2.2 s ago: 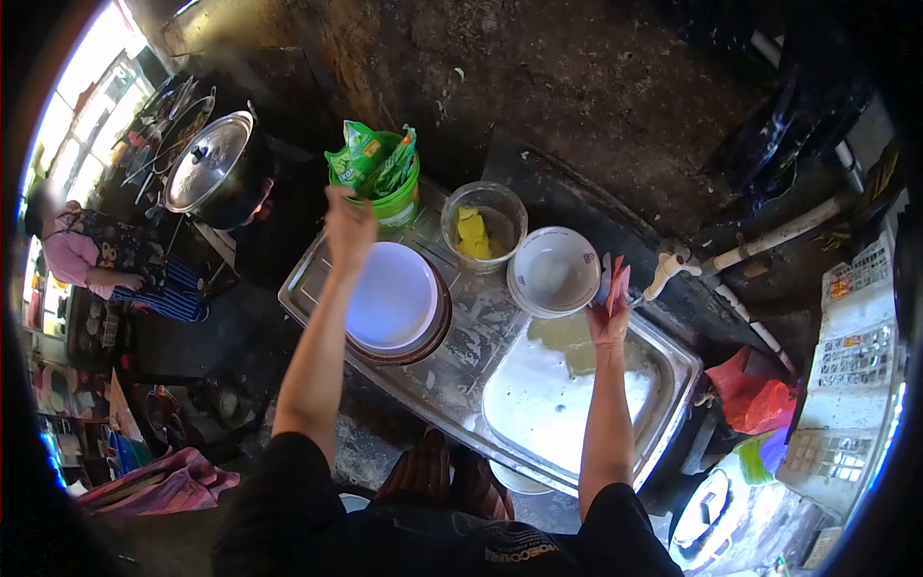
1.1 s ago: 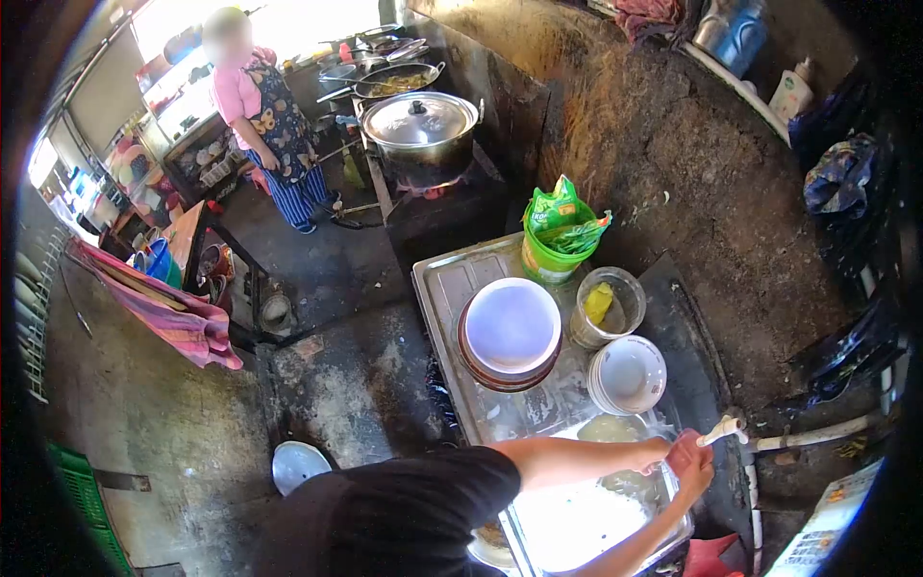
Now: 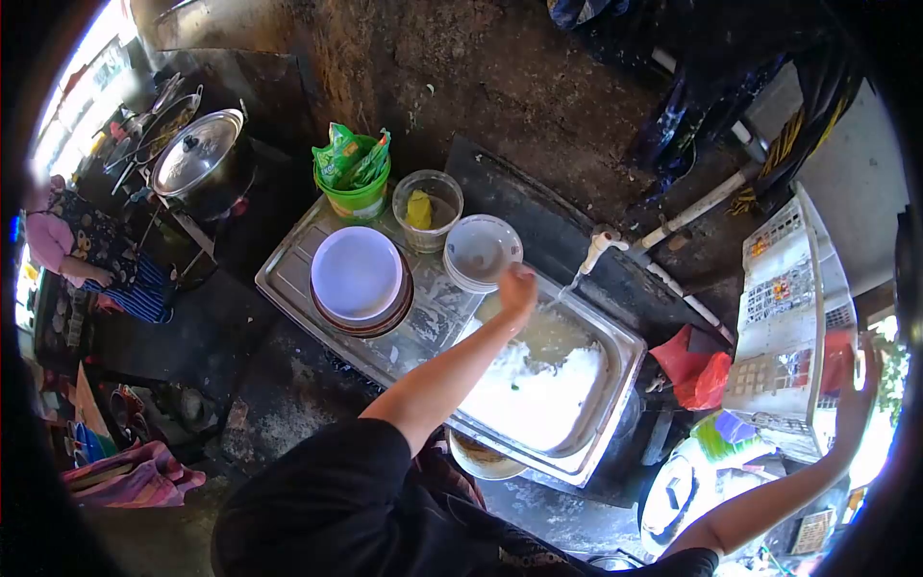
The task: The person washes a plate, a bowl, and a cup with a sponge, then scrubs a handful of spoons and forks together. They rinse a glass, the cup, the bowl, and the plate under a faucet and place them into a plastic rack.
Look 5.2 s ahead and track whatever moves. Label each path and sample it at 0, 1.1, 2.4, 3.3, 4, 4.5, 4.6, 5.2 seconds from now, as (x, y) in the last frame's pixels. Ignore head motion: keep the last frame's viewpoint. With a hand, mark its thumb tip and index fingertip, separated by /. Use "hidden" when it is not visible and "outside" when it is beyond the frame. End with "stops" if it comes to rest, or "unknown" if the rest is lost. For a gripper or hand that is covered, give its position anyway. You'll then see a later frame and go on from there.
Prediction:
small red dish: (836, 362) hidden hidden hidden hidden (807, 362) (807, 362) hidden
white patterned bowl: (483, 250) (536, 263) (571, 286) (557, 281) (563, 296) (635, 395) (676, 460) (845, 395)
white patterned bowl: hidden (482, 252) (482, 252) (484, 249) (483, 258) (545, 322) (551, 320) (585, 303)
left hand: (527, 277)/(530, 272) (513, 271)/(512, 255) (565, 252)/(564, 265) (459, 259)/(446, 259) (455, 260)/(453, 261) (529, 317)/(531, 301) (533, 317)/(537, 303) (579, 284)/(571, 283)
right hand: (857, 353)/(869, 343) (550, 275)/(552, 266) (596, 303)/(586, 302) (579, 290)/(587, 280) (587, 301)/(585, 292) (624, 396)/(664, 390) (663, 458)/(698, 460) (840, 368)/(855, 365)

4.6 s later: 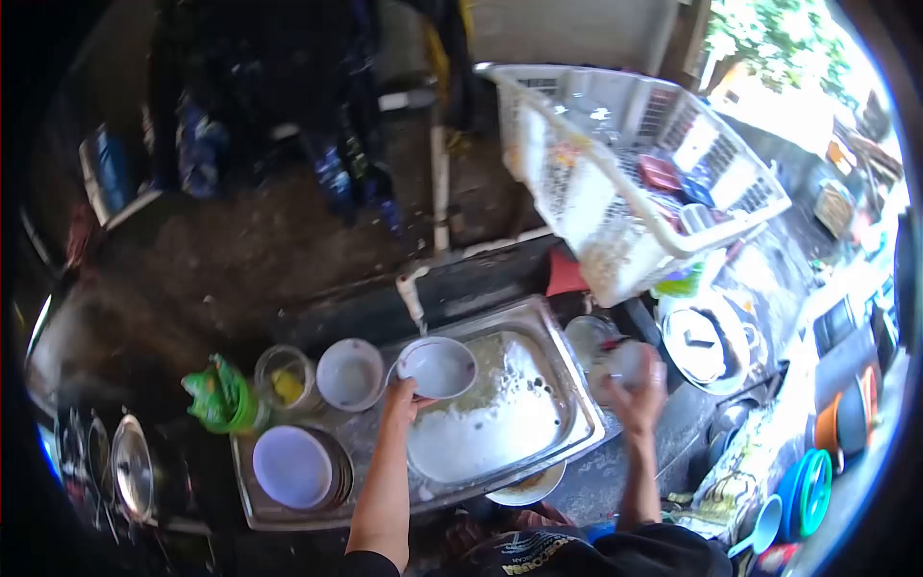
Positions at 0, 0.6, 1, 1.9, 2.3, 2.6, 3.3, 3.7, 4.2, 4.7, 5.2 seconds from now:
white patterned bowl: (623, 372) (716, 155) hidden hidden hidden hidden hidden hidden hidden hidden hidden
white patterned bowl: (437, 368) (456, 324) (458, 323) (444, 356) (435, 339) (418, 340) (415, 344) (417, 339) (428, 348) (697, 357) hidden
white patterned bowl: (350, 374) (350, 374) (350, 374) (350, 374) (350, 374) (350, 374) (350, 374) (350, 372) (343, 381) (382, 382) (453, 340)
left hand: (419, 383)/(415, 367) (433, 319)/(430, 324) (433, 315)/(430, 313) (414, 334)/(429, 339) (392, 341)/(416, 344) (390, 330)/(400, 341) (338, 413)/(345, 414) (341, 399)/(344, 400) (326, 397)/(327, 401) (367, 407)/(358, 399) (435, 358)/(432, 354)
right hand: (615, 378)/(648, 346) (686, 144)/(701, 120) (537, 272)/(547, 240) (444, 369)/(449, 362) (463, 324)/(446, 328) (429, 351)/(425, 338) (424, 335)/(424, 326) (428, 328)/(432, 318) (430, 332)/(437, 324) (697, 351)/(734, 340) (744, 141)/(740, 116)

